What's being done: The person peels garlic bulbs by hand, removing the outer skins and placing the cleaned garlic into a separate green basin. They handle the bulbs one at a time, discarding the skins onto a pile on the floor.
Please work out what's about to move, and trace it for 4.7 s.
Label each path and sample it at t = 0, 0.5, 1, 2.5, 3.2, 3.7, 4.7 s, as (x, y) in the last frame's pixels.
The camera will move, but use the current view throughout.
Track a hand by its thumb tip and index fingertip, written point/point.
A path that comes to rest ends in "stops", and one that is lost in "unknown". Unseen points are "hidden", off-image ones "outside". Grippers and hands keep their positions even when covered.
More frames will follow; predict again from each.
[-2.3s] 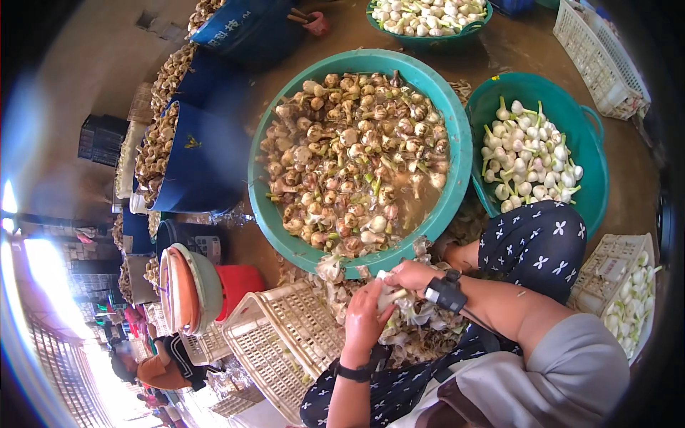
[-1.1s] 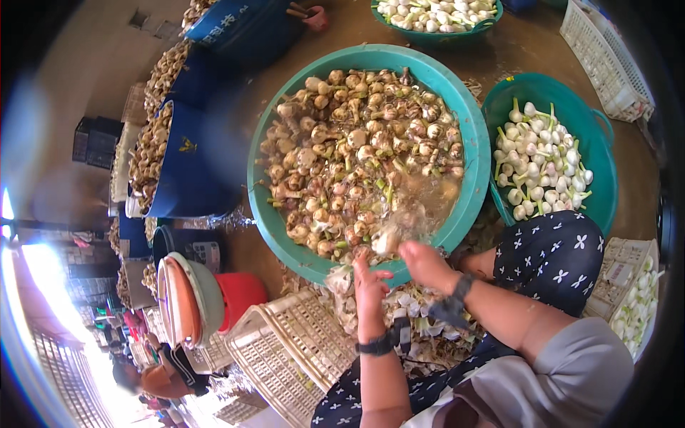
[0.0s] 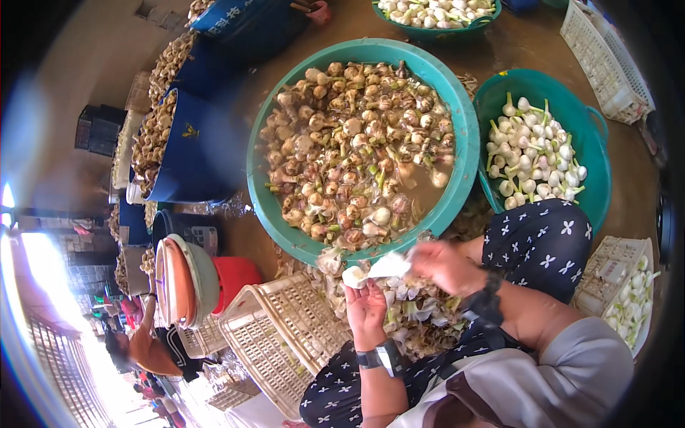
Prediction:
garlic bulb: hidden hidden (367, 225) (369, 287) (362, 288) (353, 287) hidden
left hand: (342, 281)/(351, 271) (327, 268)/(339, 260) (334, 238)/(343, 237) (360, 281)/(360, 276) (349, 282)/(351, 282) (332, 280)/(340, 275) (374, 267)/(373, 262)
right hand: (415, 252)/(404, 256) (385, 236)/(384, 243) (377, 230)/(375, 232) (386, 285)/(377, 272) (375, 285)/(367, 277) (411, 280)/(410, 270) (389, 281)/(398, 277)

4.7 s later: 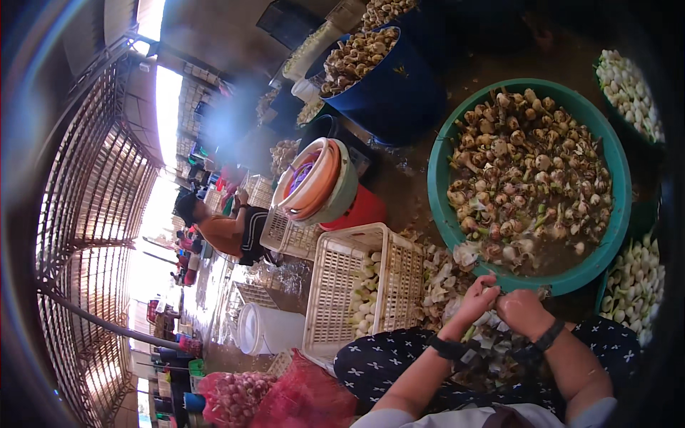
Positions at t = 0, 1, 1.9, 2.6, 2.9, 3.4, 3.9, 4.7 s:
garlic bulb: (579, 248) (579, 248) (579, 248) (579, 248) (579, 248) (579, 248) (561, 247) (527, 301)
left hand: (497, 283)/(496, 279) (478, 287)/(477, 280) (480, 289)/(479, 284) (475, 286)/(473, 284) (472, 283)/(469, 282) (464, 269)/(466, 273) (514, 241)/(510, 233) (493, 302)/(502, 285)
right hand: (501, 302)/(508, 304) (495, 332)/(497, 323) (501, 283)/(499, 280) (497, 309)/(498, 306) (501, 292)/(502, 285) (506, 329)/(509, 322) (527, 250)/(526, 254) (505, 286)/(501, 291)

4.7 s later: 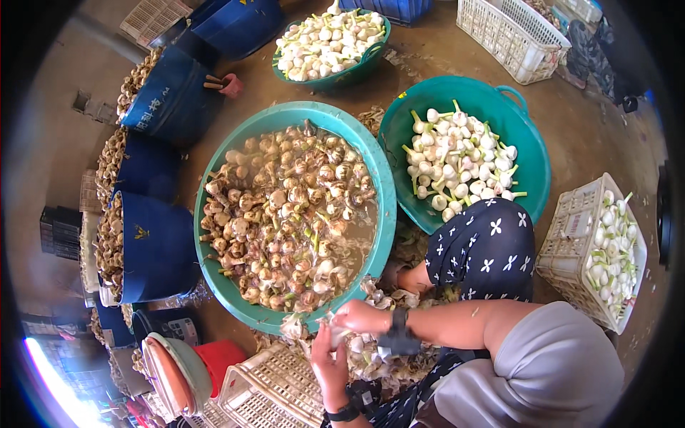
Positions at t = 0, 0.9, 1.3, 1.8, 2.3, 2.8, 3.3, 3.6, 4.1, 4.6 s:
garlic bulb: (337, 335) (452, 129) (445, 143) hidden hidden hidden hidden hidden hidden hidden
garlic bulb: hidden hidden hidden hidden hidden hidden (339, 299) (345, 340) (338, 360) (341, 353)
left hand: (338, 340)/(328, 325) (300, 292)/(311, 269) (320, 312)/(325, 307) (321, 302)/(328, 298) (329, 301)/(336, 299) (317, 331)/(322, 327) (317, 326)/(318, 323) (321, 338)/(329, 331) (329, 352)/(335, 345) (329, 351)/(337, 341)
right hand: (334, 319)/(338, 323) (450, 133)/(446, 134) (453, 154)/(445, 144) (458, 143)/(453, 138) (460, 131)/(461, 132) (378, 281)/(388, 277) (326, 289)/(323, 286) (335, 329)/(314, 321) (359, 363)/(366, 355) (355, 356)/(364, 350)

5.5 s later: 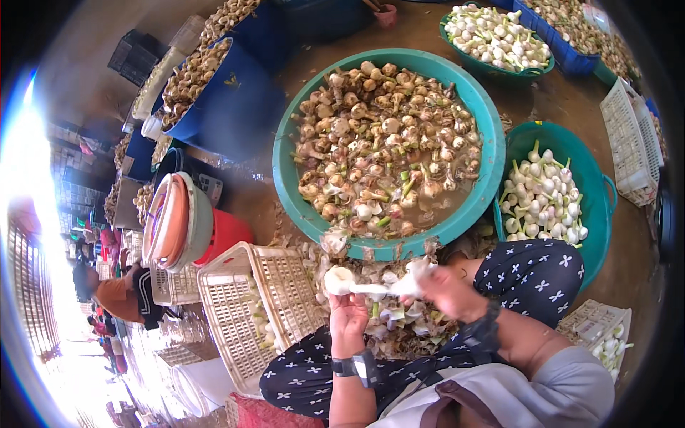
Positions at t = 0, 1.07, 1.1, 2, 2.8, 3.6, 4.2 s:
garlic bulb: hidden (357, 266) (357, 267) (381, 278) hidden hidden hidden
garlic bulb: hidden hidden hidden hidden (392, 218) (363, 264) (352, 262)
left hand: (329, 285)/(339, 280) (346, 258)/(357, 252) (349, 258)/(359, 252) (371, 284)/(369, 269) (336, 244)/(339, 233) (362, 261)/(366, 253) (339, 268)/(338, 263)
right hand: (417, 276)/(405, 282) (375, 239)/(369, 233) (378, 249)/(374, 246) (383, 261)/(378, 267) (380, 221)/(379, 227) (380, 258)/(380, 269) (388, 296)/(383, 294)

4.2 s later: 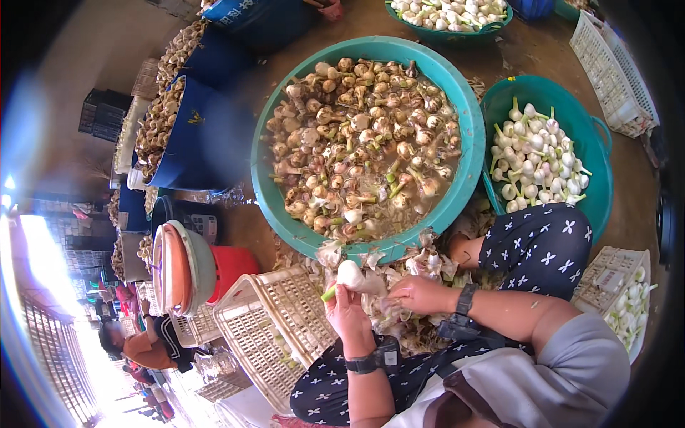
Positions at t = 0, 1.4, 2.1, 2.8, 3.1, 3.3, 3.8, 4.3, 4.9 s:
garlic bulb: hidden hidden hidden (373, 265) (343, 284) (352, 281) (349, 273) hidden hidden
garlic bulb: hidden hidden hidden hidden (406, 205) (406, 205) (406, 205) (375, 232) (366, 270)
left hand: (337, 284)/(336, 279) (357, 262)/(361, 257) (357, 265)/(364, 261) (367, 275)/(365, 268) (332, 282)/(340, 278) (336, 280)/(342, 282) (330, 270)/(339, 276) (345, 245)/(342, 240) (342, 273)/(351, 253)
right hand: (393, 299)/(388, 297) (365, 262)/(364, 250) (369, 286)/(373, 279) (384, 261)/(373, 262) (436, 228)/(422, 236) (381, 284)/(395, 279) (366, 261)/(364, 264) (371, 212)/(376, 206) (374, 259)/(383, 268)

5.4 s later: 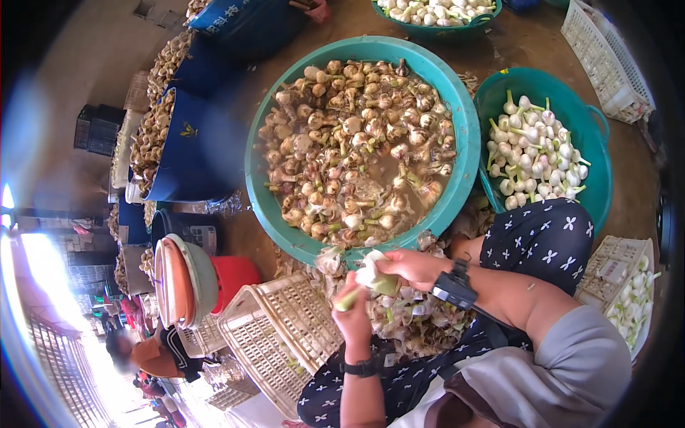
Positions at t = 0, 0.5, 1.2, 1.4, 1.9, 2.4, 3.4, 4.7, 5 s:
garlic bulb: (361, 285) (323, 312) hidden hidden hidden hidden hidden hidden hidden
large garlic bulb: hidden hidden (355, 259) (360, 273) (366, 278) (362, 291) (372, 293) (365, 291) (346, 307)
left hand: (367, 292)/(361, 275) (310, 321)/(316, 313) (343, 259)/(354, 250) (353, 267)/(352, 257) (346, 290)/(349, 270) (369, 295)/(360, 271) (378, 294)/(373, 276) (360, 286)/(365, 272) (339, 303)/(344, 297)
right hand: (378, 268)/(371, 276) (410, 235)/(400, 237) (374, 252)/(374, 238) (384, 283)/(393, 274) (384, 274)/(381, 285) (393, 260)/(395, 272) (393, 298)/(403, 294) (401, 306)/(382, 299) (490, 231)/(453, 210)

